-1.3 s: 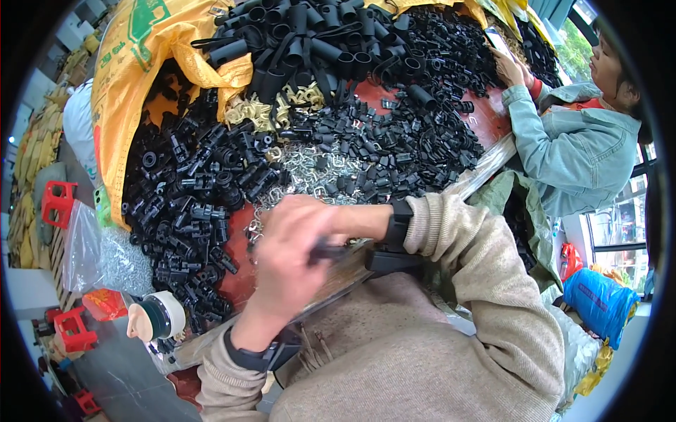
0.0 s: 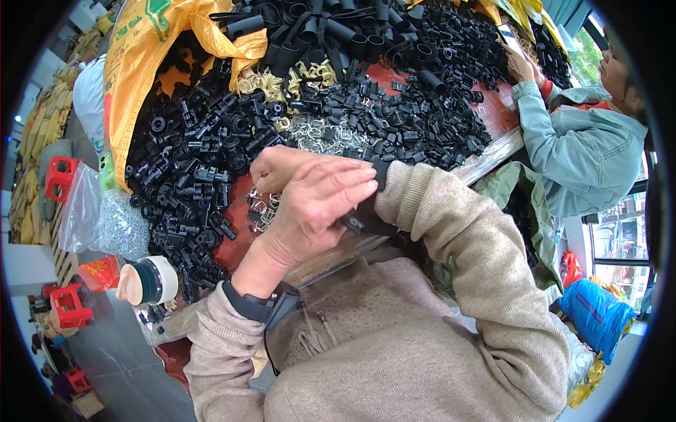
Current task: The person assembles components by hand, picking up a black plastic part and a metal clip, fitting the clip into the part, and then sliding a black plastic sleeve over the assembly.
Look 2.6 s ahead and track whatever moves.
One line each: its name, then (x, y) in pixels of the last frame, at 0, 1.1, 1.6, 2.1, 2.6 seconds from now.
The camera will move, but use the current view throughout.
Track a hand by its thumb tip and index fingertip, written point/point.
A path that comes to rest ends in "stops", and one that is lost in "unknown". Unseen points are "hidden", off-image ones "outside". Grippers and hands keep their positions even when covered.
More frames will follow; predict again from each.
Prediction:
black plastic part: (352, 222) (403, 280) (283, 218) (279, 202) (292, 209)
left hand: (346, 209)/(374, 186) (410, 273)/(430, 246) (330, 231)/(334, 211) (266, 202)/(283, 195) (279, 216)/(297, 203)

